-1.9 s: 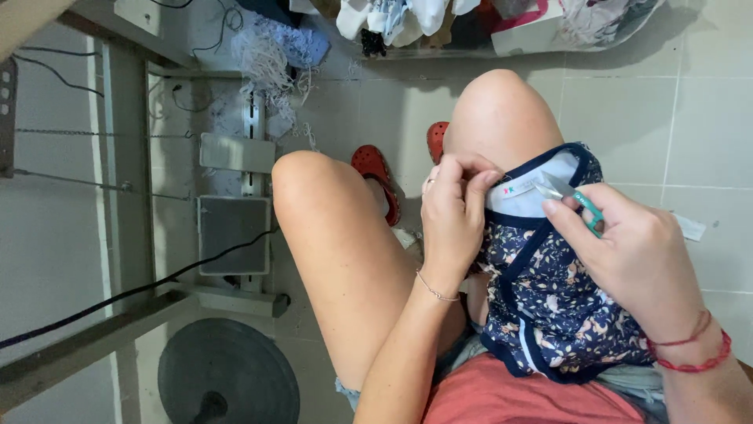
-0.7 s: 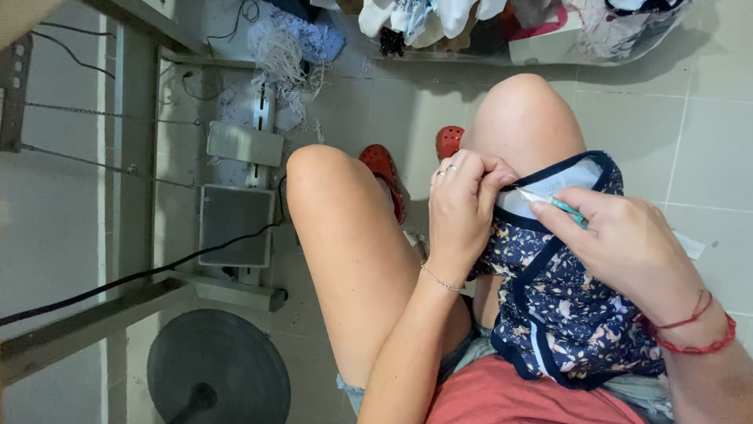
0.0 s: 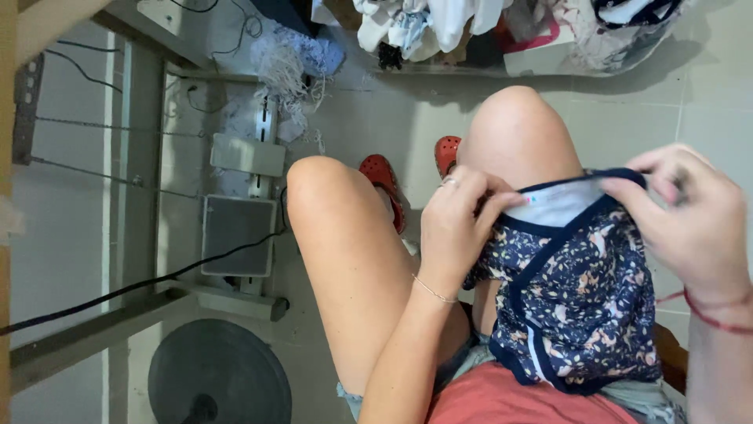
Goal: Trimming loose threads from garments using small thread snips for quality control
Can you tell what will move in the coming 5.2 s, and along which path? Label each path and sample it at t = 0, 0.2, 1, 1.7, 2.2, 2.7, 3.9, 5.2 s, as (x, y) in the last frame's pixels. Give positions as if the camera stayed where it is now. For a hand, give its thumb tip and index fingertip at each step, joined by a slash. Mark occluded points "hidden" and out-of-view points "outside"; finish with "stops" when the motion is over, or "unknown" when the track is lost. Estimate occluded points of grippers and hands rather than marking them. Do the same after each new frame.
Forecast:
green-handled thread snips: (679, 188) (721, 327) (635, 291) (631, 298) (616, 308) (611, 303) (575, 289) hidden
navy patterned baby top: (569, 289) (579, 291) (574, 304) (571, 306) (567, 308) (564, 309) (556, 307) outside
left hand: (521, 196)/(502, 201) (520, 218)/(522, 219) (588, 277)/(576, 259) (567, 269)/(576, 265) (570, 265)/(557, 274) (560, 271)/(564, 280) (524, 266)/(526, 271) (402, 48)/(398, 27)
right hand: (607, 179)/(673, 210) (642, 260)/(673, 288) (620, 300)/(621, 272) (613, 312)/(625, 290) (602, 320)/(618, 298) (592, 313)/(609, 287) (572, 305)/(563, 285) outside

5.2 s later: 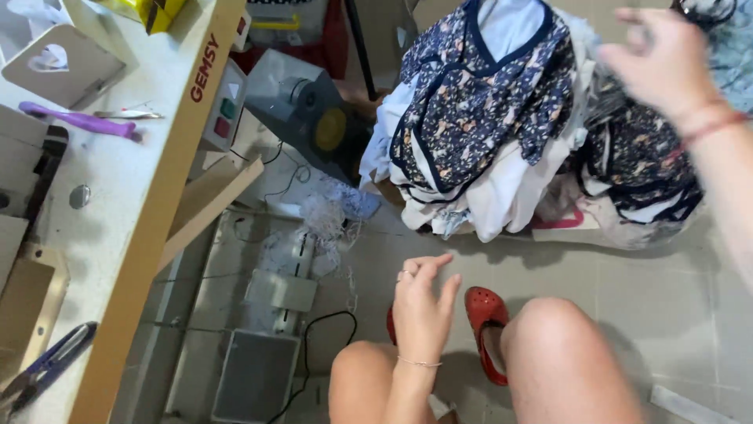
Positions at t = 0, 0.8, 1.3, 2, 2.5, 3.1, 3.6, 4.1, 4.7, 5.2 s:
navy patterned baby top: (482, 100) outside outside outside outside outside stops
left hand: (454, 280)/(450, 261) outside outside outside (597, 423)/outside (583, 422)/outside outside outside outside (563, 419)/outside
right hand: (606, 51)/(623, 19) (663, 305)/(670, 309) outside outside outside outside outside outside outside outside

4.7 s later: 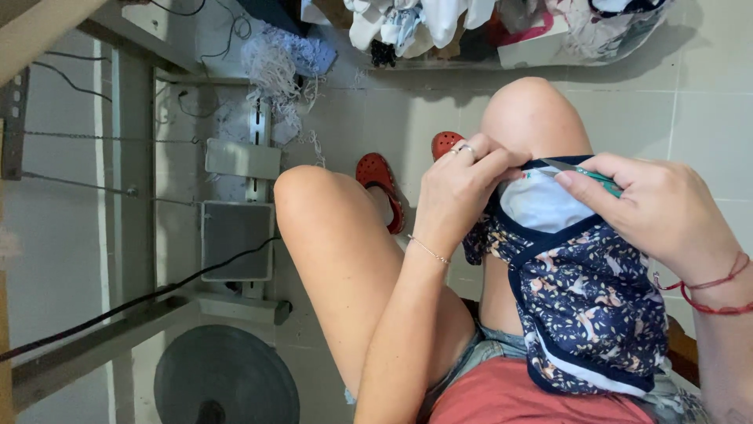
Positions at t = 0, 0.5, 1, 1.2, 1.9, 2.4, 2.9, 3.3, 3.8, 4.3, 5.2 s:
green-handled thread snips: (585, 175) (578, 173) (614, 156) (652, 151) (752, 242) (684, 286) (650, 273) (648, 277) (633, 286) (615, 284) (619, 286)
navy patterned baby top: (576, 286) (575, 289) (572, 286) (577, 288) (600, 292) (599, 299) stops
left hand: (515, 166)/(522, 155) (502, 155)/(512, 162) (505, 154)/(513, 158) (523, 166)/(527, 171) (547, 245)/(561, 258) (597, 272)/(580, 245) (578, 248)/(576, 259) (591, 257)/(594, 258) (585, 254)/(574, 253) (567, 253)/(559, 252) (560, 251)/(553, 254)
right hand: (569, 179)/(574, 185) (560, 175)/(568, 188) (574, 153)/(581, 175) (603, 182)/(615, 145) (686, 197)/(722, 252) (633, 268)/(655, 290) (611, 267)/(633, 285) (611, 267)/(634, 285) (614, 295)/(619, 283) (602, 296)/(617, 277) (602, 294)/(619, 282)

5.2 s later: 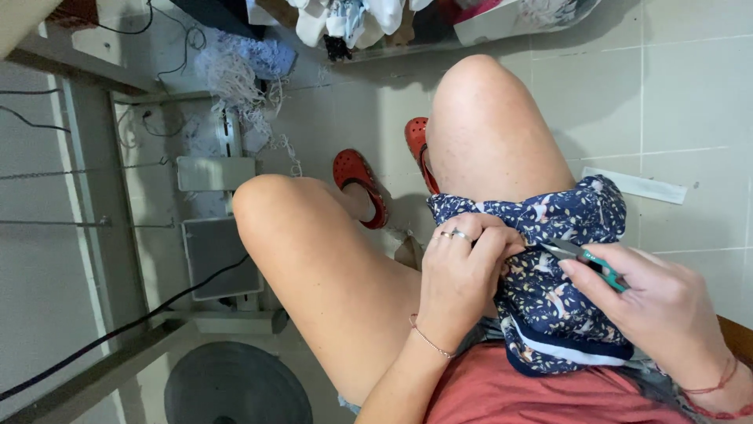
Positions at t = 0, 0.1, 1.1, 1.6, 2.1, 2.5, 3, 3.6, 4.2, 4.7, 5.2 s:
green-handled thread snips: (586, 260) (577, 266) (580, 254) (581, 254) (562, 254) (531, 259) (526, 257) (611, 257) outside outside outside
navy patterned baby top: (553, 283) (554, 283) (544, 283) (542, 282) (537, 283) (535, 285) (530, 286) (540, 283) (591, 169) outside outside
left hand: (515, 237)/(510, 240) (513, 237)/(507, 241) (521, 256)/(504, 230) (454, 225)/(461, 232) (475, 237)/(472, 238) (472, 239)/(471, 246) (474, 240)/(471, 247) (328, 176)/(342, 178) (352, 114)/(323, 76) (351, 36)/outside (362, 56)/(357, 16)
right hand: (571, 271)/(586, 256) (566, 277)/(578, 258) (561, 265)/(572, 248) (561, 265)/(577, 249) (544, 265)/(557, 248) (520, 266)/(524, 252) (516, 261)/(526, 243) (555, 266)/(589, 246) outside/(698, 1) outside outside

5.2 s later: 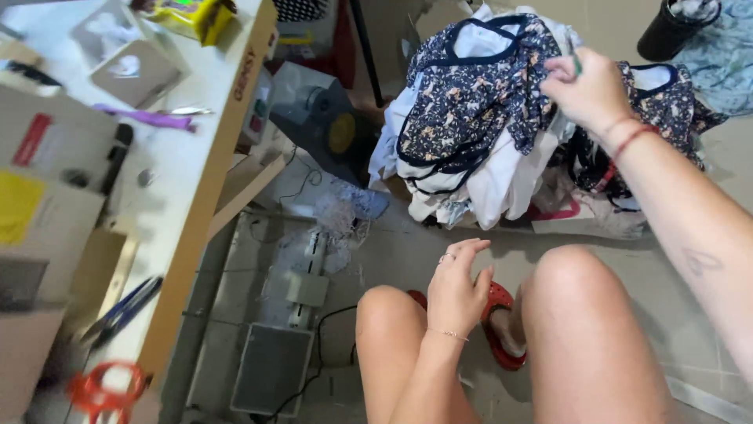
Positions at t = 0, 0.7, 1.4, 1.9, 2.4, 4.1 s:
green-handled thread snips: (575, 65) (526, 161) hidden hidden hidden outside
navy patterned baby top: (476, 94) (487, 151) (590, 294) (631, 307) (632, 149) (632, 149)
navy patterned baby top: hidden hidden (481, 112) (481, 112) (474, 60) (576, 333)
left hand: (485, 270)/(487, 244) (433, 182)/(428, 118) (552, 289)/(561, 310) (584, 231)/(563, 215) (515, 55)/(529, 5) (504, 330)/(511, 343)
right hand: (544, 83)/(545, 75) (503, 171)/(469, 176) outside/(710, 338) unknown

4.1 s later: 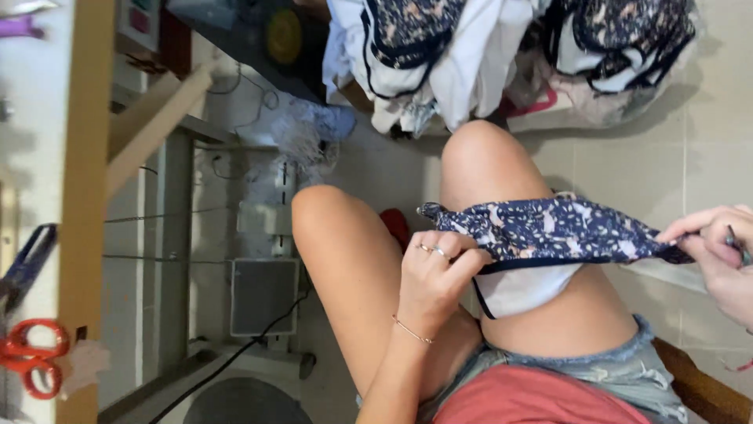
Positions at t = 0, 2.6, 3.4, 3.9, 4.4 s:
green-handled thread snips: (737, 245) hidden (630, 18) hidden hidden
navy patterned baby top: (553, 236) hidden outside outside hidden
navy patterned baby top: (412, 29) (441, 104) (524, 106) (504, 129) outside
left hand: (476, 243)/(483, 255) (409, 89)/(408, 78) (434, 97)/(444, 95) (458, 92)/(453, 78) (403, 57)/(395, 47)

